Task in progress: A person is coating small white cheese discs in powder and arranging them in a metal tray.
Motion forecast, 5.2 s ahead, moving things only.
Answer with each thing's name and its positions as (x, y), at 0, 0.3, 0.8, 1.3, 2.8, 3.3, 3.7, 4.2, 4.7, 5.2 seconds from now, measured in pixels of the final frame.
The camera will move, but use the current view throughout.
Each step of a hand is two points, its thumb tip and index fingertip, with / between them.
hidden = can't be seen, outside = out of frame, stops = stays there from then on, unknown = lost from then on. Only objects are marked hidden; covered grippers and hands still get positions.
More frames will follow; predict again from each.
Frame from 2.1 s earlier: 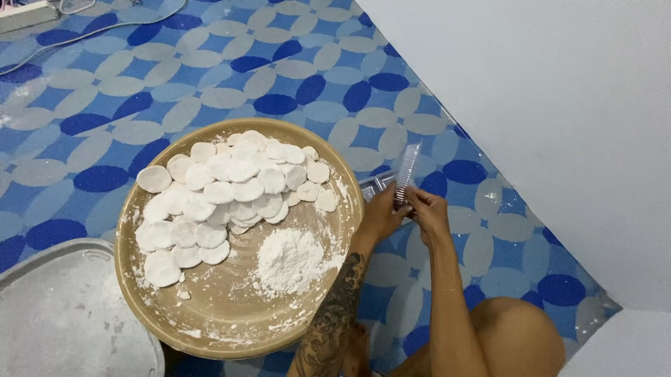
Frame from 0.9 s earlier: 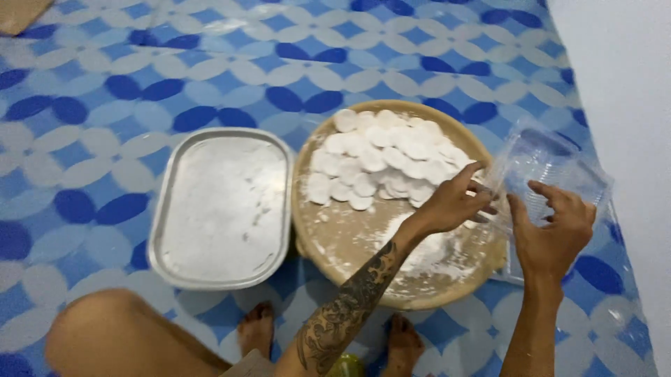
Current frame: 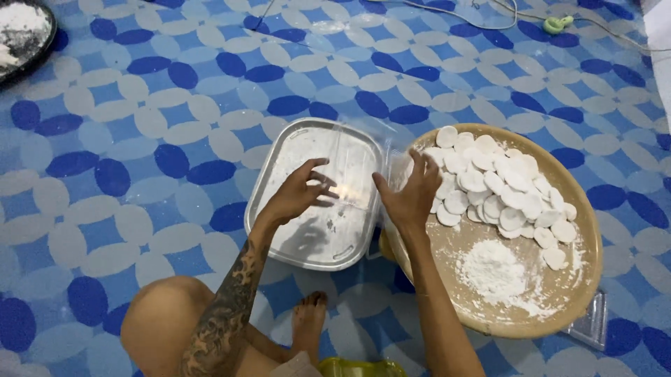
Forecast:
clear plastic clamshell container: (362, 168) (331, 173) (305, 192) (298, 223) (305, 223) (305, 223) (307, 219) (301, 218) (308, 207) (308, 207)
clear plastic clamshell container: (362, 165) (332, 166) (319, 172) (325, 176) (318, 144) (320, 150) (325, 147) stops
left hand: (323, 184)/(327, 160) (309, 179)/(311, 159) (269, 185)/(273, 171) (251, 216)/(253, 211) (289, 153)/(288, 154) (285, 148)/(276, 156) (277, 195)/(256, 190) (263, 192)/(255, 186) (349, 174)/(349, 161) (446, 193)/(452, 186)
right hand: (374, 178)/(410, 152) (350, 181)/(372, 159) (335, 177)/(354, 155) (345, 177)/(363, 158) (331, 168)/(335, 150) (326, 173)/(326, 159) (333, 187)/(334, 176) (325, 220)/(330, 212) (396, 202)/(397, 187) (483, 189)/(490, 184)

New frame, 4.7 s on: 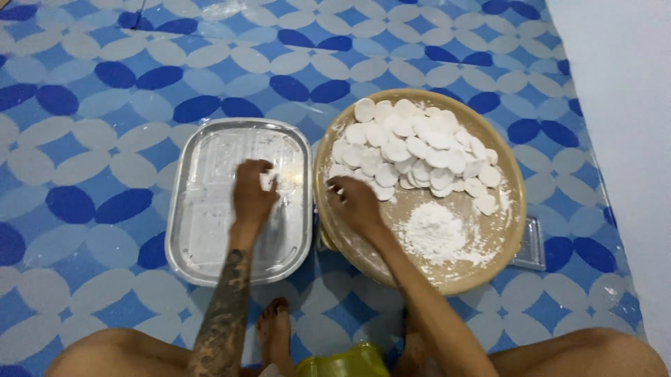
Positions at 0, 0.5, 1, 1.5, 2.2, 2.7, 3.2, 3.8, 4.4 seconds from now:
white cheese disc: hidden hidden (428, 163) (437, 215) stops
left hand: (276, 183)/(271, 169) (378, 176)/(382, 168) (382, 183)/(386, 171) (391, 224)/(398, 211) (395, 233)/(402, 223) stops
right hand: (331, 199)/(328, 183) (413, 162)/(418, 155) (421, 160)/(424, 158) (435, 218)/(435, 217) (428, 230)/(428, 218) (430, 234)/(433, 215) (436, 220)/(439, 218) (434, 236)/(436, 234) (423, 233)/(433, 218)

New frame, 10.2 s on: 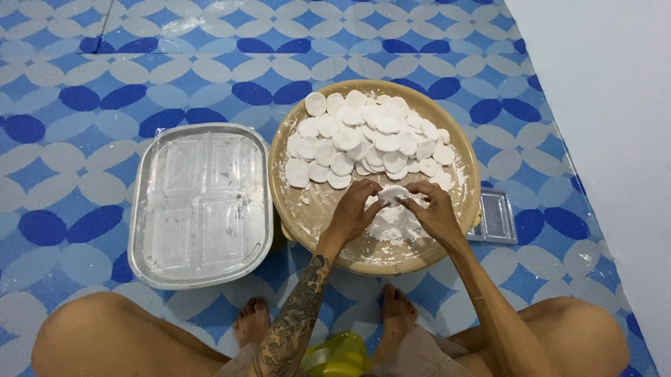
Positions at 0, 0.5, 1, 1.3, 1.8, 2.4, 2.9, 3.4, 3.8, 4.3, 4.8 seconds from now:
clear plastic clamshell container: (197, 234) (197, 234) (197, 234) (197, 234) (197, 234) (197, 234) (199, 233) (200, 231) (199, 230) (192, 235) (176, 237)
white cheese disc: (393, 195) (390, 195) (361, 203) (353, 209) (356, 214) (365, 209) (144, 208) (63, 225) (77, 218) (70, 222) (41, 242)
left hand: (384, 204)/(382, 195) (382, 204)/(380, 195) (385, 207)/(380, 197) (384, 205)/(380, 196) (381, 209)/(377, 181) (373, 211)/(371, 199) (165, 217)/(158, 212) (151, 227)/(140, 228) (151, 227)/(142, 230) (151, 219)/(146, 224) (149, 232)/(144, 236)
right hand: (399, 201)/(400, 193) (396, 203)/(400, 189) (397, 203)/(399, 186) (405, 205)/(404, 196) (408, 205)/(411, 195) (418, 198)/(420, 186) (303, 181)/(305, 168) (173, 210)/(171, 204) (178, 204)/(171, 200) (184, 205)/(176, 198) (226, 223)/(236, 207)

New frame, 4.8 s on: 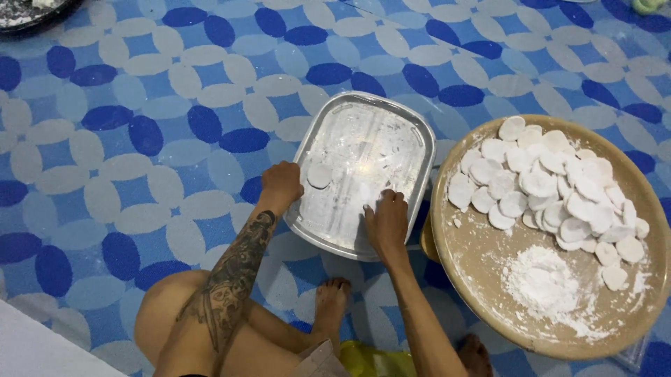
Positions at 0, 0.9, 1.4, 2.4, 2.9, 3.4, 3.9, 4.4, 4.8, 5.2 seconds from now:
clear plastic clamshell container: (338, 205) (334, 211) (294, 186) stops
clear plastic clamshell container: (367, 136) (367, 136) (343, 134) (334, 132) (374, 103) (353, 90) (324, 107) (324, 118) (320, 113) (324, 111)
left hand: (295, 181)/(290, 182) (297, 187)/(284, 177) (297, 151)/(294, 136) (281, 155)/(271, 140) (327, 133)/(319, 102) (337, 100)/(336, 97) (305, 124)/(281, 109) (324, 133)/(318, 124) (321, 134)/(315, 121) (327, 130)/(323, 114)
right hand: (368, 207)/(382, 196) (397, 183)/(398, 178) (336, 136)/(327, 121) (396, 160)/(406, 156) (429, 104)/(430, 99) (388, 53)/(380, 39) (356, 139)/(383, 122) (364, 141)/(380, 112) (368, 128)/(385, 116) (474, 323)/(458, 319)

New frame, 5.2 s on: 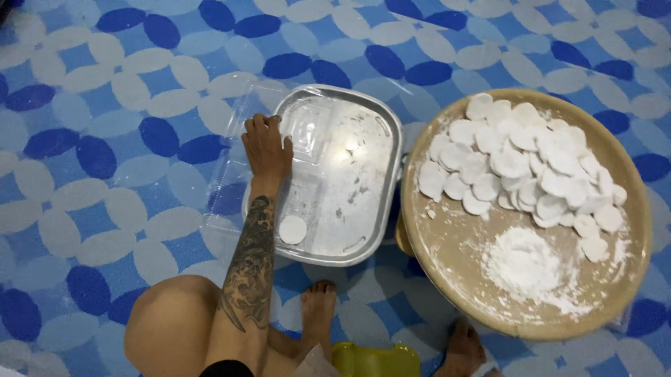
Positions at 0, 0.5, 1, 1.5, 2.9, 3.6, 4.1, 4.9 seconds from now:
clear plastic clamshell container: (279, 120) (272, 126) (275, 128) (283, 135) stops
left hand: (287, 138)/(279, 123) (301, 156)/(289, 155) (306, 152)/(294, 144) (381, 155)/(377, 136) (486, 241)/(494, 230) (498, 255)/(504, 240) (516, 245)/(530, 242) (514, 251)/(524, 232)
right hand: (461, 318)/(447, 313) (469, 325)/(461, 334) outside/(540, 368) outside (526, 250)/(526, 235) (526, 256)/(525, 239) (541, 250)/(536, 249) (532, 251)/(535, 245)

